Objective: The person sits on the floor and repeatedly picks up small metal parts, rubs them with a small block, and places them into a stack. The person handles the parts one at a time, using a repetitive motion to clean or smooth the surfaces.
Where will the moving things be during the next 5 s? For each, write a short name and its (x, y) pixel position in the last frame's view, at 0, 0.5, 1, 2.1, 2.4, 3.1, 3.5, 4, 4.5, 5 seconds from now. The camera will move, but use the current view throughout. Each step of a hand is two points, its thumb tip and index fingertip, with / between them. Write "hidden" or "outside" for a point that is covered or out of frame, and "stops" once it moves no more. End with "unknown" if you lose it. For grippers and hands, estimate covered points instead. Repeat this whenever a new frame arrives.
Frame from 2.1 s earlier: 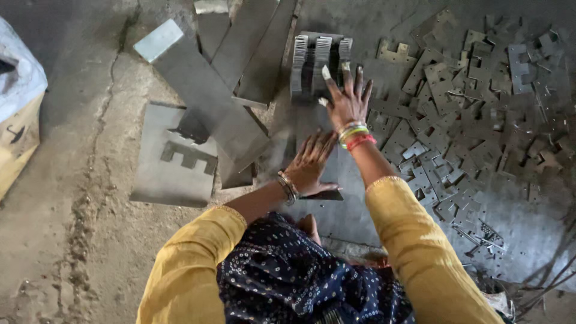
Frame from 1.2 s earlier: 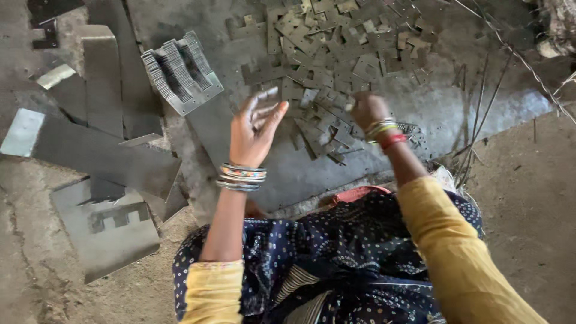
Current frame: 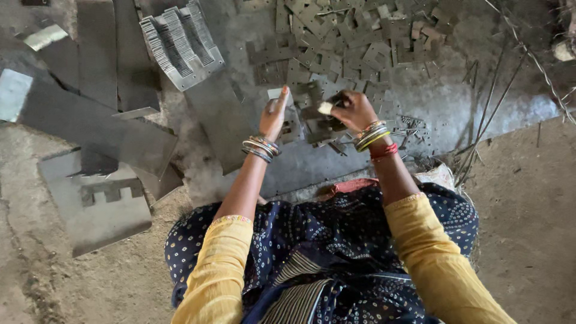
small dark block: (338, 103) hidden hidden hidden (388, 111) (399, 132) (418, 122) (441, 110) (359, 105) (387, 117)
bunch of E-shaped metal plates: (286, 117) (282, 116) (293, 120) (295, 126) (295, 126) (294, 127) (295, 129) (290, 131) (305, 131) (296, 121)
left hand: (285, 93)/(285, 109) (285, 106)/(271, 98) (282, 96)/(294, 99) (288, 102)/(300, 107) (287, 103)/(297, 107) (289, 105)/(298, 109) (289, 105)/(300, 111) (284, 111)/(295, 117) (291, 107)/(312, 124) (287, 103)/(301, 106)
right hand: (327, 111)/(332, 105) (319, 124)/(324, 116) (367, 111)/(383, 104) (377, 116)/(395, 110) (373, 118)/(391, 112) (397, 136)/(398, 129) (395, 156)/(393, 156) (437, 112)/(436, 108) (358, 118)/(351, 104) (387, 126)/(383, 116)

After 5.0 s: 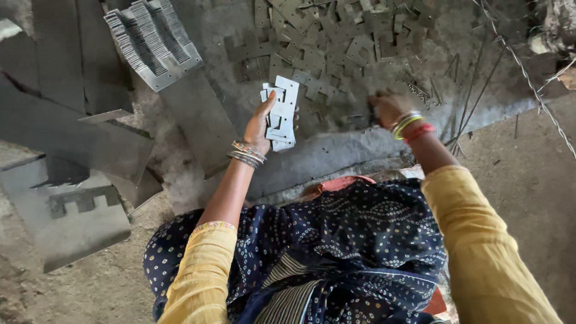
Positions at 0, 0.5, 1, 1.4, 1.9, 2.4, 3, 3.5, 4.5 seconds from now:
small dark block: (373, 108) (334, 97) (347, 130) (407, 87) (376, 87) (340, 88) (344, 70) (339, 75) (325, 87)
bunch of E-shaped metal plates: (282, 113) (278, 113) (274, 112) stops
left hand: (272, 94)/(287, 97) (270, 91)/(283, 92) (264, 87)/(280, 96) (261, 93)/(274, 98) (261, 86)/(244, 99) (271, 93)/(272, 87) (266, 91)/(269, 90) (260, 85)/(274, 92) (240, 85)/(267, 85)
right hand: (373, 117)/(369, 107) (332, 105)/(330, 92) (342, 128)/(350, 115) (395, 96)/(407, 90) (319, 93)/(316, 71) (325, 101)/(327, 88) (350, 82)/(343, 66) (342, 89)/(351, 84) (325, 95)/(327, 84)

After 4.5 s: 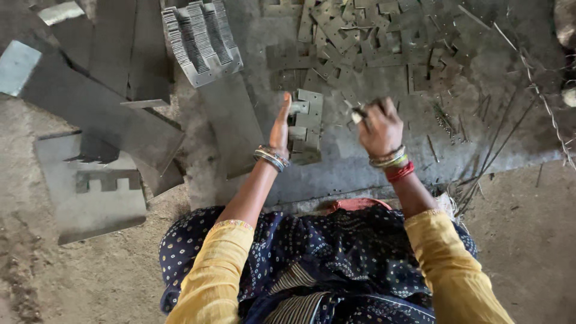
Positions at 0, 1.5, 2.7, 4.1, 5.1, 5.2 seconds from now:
small dark block: (360, 112) hidden (334, 117) (374, 84) (372, 89) (370, 88)
bunch of E-shaped metal plates: (305, 126) (281, 104) (275, 93) (303, 105) stops
left hand: (282, 98)/(304, 100) (257, 76)/(280, 81) (241, 69)/(262, 61) (280, 77)/(304, 79) (284, 83)/(288, 71) (284, 82)/(288, 74)
right hand: (358, 119)/(362, 109) (280, 32)/outside (325, 125)/(328, 103) (359, 93)/(363, 83) (363, 95)/(368, 87) (358, 101)/(374, 91)

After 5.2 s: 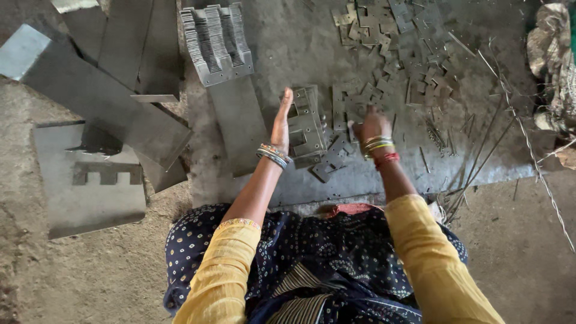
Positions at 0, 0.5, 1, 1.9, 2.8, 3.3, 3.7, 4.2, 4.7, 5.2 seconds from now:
small dark block: (368, 111) (361, 105) (354, 100) hidden (334, 95) hidden hidden hidden hidden hidden
bunch of E-shaped metal plates: (305, 123) (301, 123) (299, 118) (299, 118) (295, 119) (274, 118) (240, 140) (238, 132) (235, 136) (217, 67)
left hand: (285, 99)/(288, 91) (277, 90)/(308, 102) (280, 93)/(286, 86) (277, 93)/(289, 87) (293, 104)/(300, 104) (267, 128)/(263, 111) (254, 137)/(235, 133) (205, 106)/(207, 103) (204, 86)/(207, 98) (181, 74)/(189, 71)
right hand: (354, 122)/(369, 114) (350, 130)/(361, 122) (343, 106)/(347, 99) (349, 109)/(361, 88) (333, 107)/(323, 96) (291, 131)/(299, 105) (257, 145)/(254, 114) (250, 145)/(252, 102) (250, 148)/(239, 119) (231, 81)/(248, 33)

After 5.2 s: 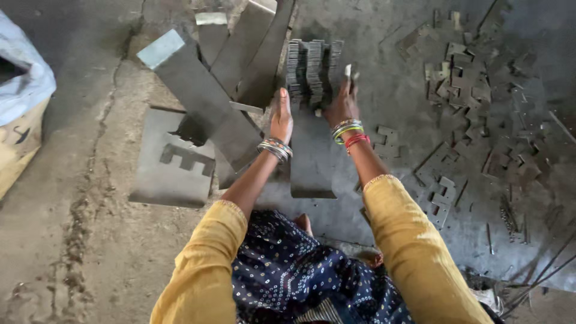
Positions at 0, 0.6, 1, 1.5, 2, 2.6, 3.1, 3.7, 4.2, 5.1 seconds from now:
small dark block: hidden hidden hidden hidden hidden hidden hidden hidden (443, 255) (464, 217)
left hand: (282, 94)/(285, 92) (348, 124)/(313, 106) (388, 175)/(364, 144) (425, 203)/(411, 169) (443, 232)/(428, 189) (460, 319)/(453, 256) outside/(541, 321) (411, 300)/(406, 278) (375, 250)/(369, 242) (345, 217)/(349, 211)
right hand: (319, 108)/(348, 70) (378, 182)/(391, 160) outside outside outside outside outside (513, 285)/(518, 266) (440, 268)/(450, 254) (453, 214)/(467, 208)

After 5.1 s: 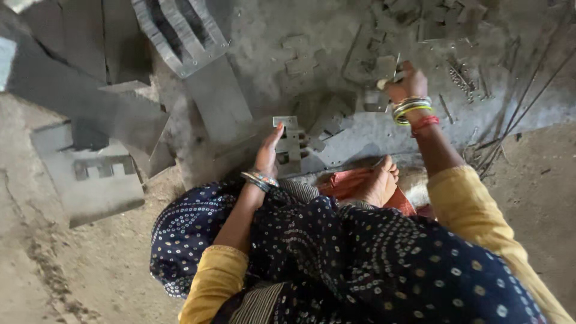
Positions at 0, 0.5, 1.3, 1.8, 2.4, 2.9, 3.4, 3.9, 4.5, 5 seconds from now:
small dark block: (397, 77) (322, 105) (339, 95) (340, 100) (333, 99) (306, 95) (301, 79) (298, 66) (317, 91) (379, 65)
bunch of E-shaped metal plates: (288, 144) (283, 138) (284, 133) (284, 135) (291, 133) (284, 133) (282, 140) (278, 141) (284, 140) (285, 132)
left hand: (277, 127)/(287, 121) (266, 114)/(286, 113) (274, 117)/(290, 120) (283, 115)/(292, 119) (263, 116)/(286, 109) (254, 110)/(287, 108) (272, 129)/(277, 128) (259, 122)/(269, 115) (271, 126)/(284, 122) (280, 119)/(290, 120)
right hand: (386, 78)/(397, 67) (334, 121)/(318, 111) (348, 105)/(342, 82) (338, 108)/(340, 94) (327, 109)/(331, 89) (324, 112)/(311, 107) (294, 60)/(310, 43) (306, 83)/(290, 66) (314, 101)/(312, 87) (369, 70)/(388, 63)

